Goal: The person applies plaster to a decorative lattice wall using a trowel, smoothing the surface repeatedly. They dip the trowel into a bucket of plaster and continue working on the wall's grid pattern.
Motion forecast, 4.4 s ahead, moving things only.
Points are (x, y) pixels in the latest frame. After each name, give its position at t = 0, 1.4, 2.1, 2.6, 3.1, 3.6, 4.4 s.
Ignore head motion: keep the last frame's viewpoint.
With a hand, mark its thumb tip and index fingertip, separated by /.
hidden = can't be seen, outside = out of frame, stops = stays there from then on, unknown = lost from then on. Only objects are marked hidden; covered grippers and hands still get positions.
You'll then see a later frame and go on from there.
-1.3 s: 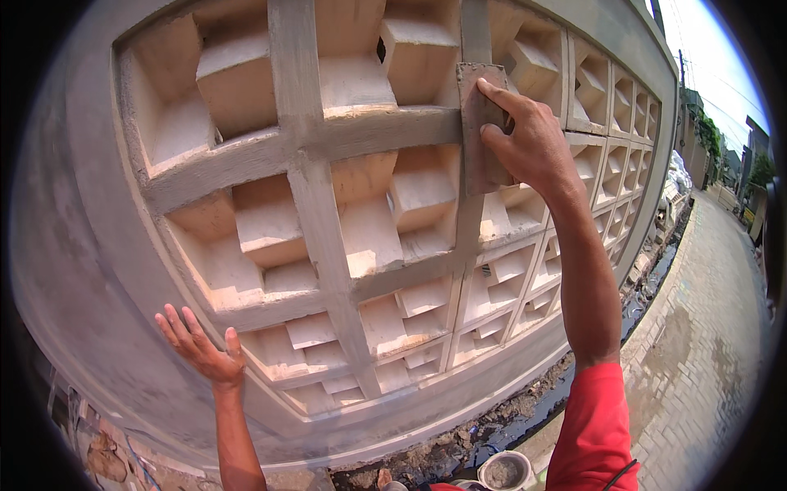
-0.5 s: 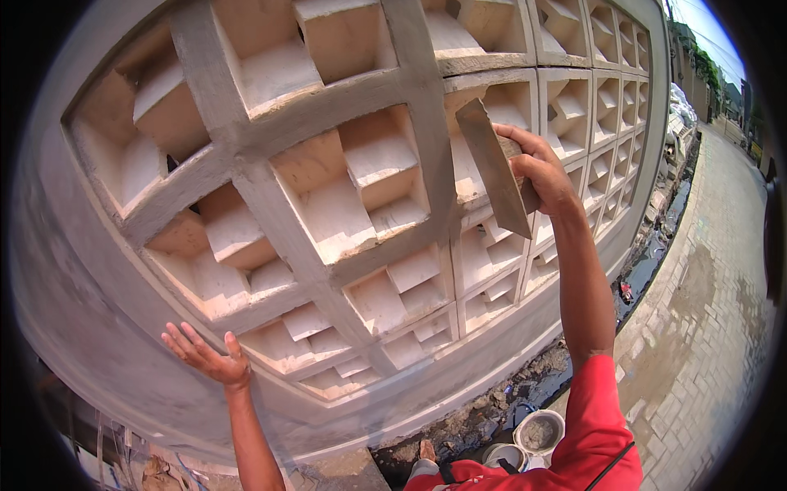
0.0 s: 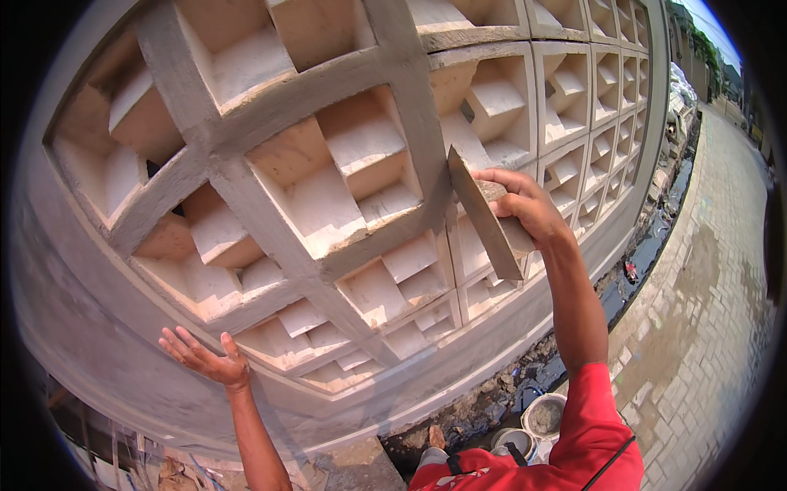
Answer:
rectangular plastering trowel with wooden handle: (488, 215) (443, 245) (463, 240) (464, 246) (491, 148) (495, 219) (447, 256)
right hand: (495, 209)/(465, 179) (451, 257)/(453, 209) (470, 248)/(461, 197) (475, 258)/(463, 214) (507, 144)/(475, 108) (504, 213)/(479, 176) (450, 261)/(455, 217)

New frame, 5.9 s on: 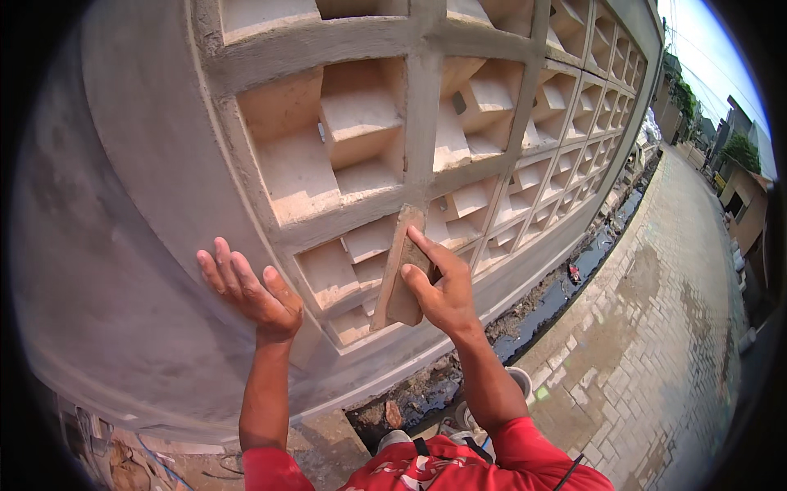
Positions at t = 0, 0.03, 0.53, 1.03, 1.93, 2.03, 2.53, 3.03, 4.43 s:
rectangular plastering trowel with wooden handle: (403, 269) (427, 262) (510, 193) (477, 216) (530, 173) (526, 174) (526, 194) (454, 234) (392, 261)
right hand: (415, 261)/(422, 223) (435, 258)/(439, 221) (521, 182)/(501, 157) (484, 204)/(462, 176) (533, 154)/(508, 141) (530, 154)/(505, 142) (538, 185)/(510, 159) (458, 230)/(467, 192) (409, 248)/(421, 214)

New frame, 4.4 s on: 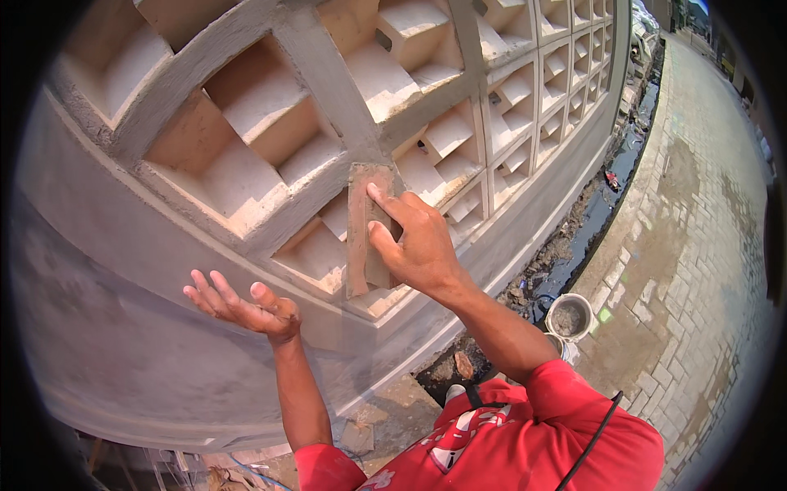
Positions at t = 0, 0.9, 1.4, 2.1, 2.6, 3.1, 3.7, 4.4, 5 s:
rectangular plastering trowel with wooden handle: (373, 230) (503, 129) (485, 125) (457, 147) (413, 191) (395, 205) (400, 177) (423, 138) (387, 170)
right hand: (386, 211)/(390, 170) (502, 103)/(495, 83) (467, 90)/(474, 89) (470, 124)/(464, 98) (429, 168)/(428, 137) (414, 186)/(415, 155) (404, 176)/(410, 142) (440, 128)/(444, 102) (401, 171)/(406, 140)

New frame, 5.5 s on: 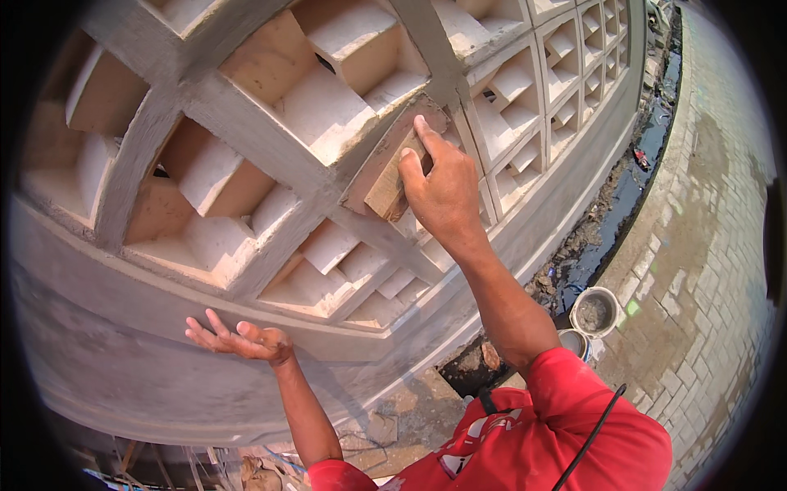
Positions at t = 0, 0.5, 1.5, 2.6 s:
rectangular plastering trowel with wooden handle: (393, 162) (400, 160) (404, 173) (355, 206)
right hand: (407, 162)/(416, 129) (412, 155)/(422, 121) (415, 167)/(423, 131) (368, 205)/(371, 166)

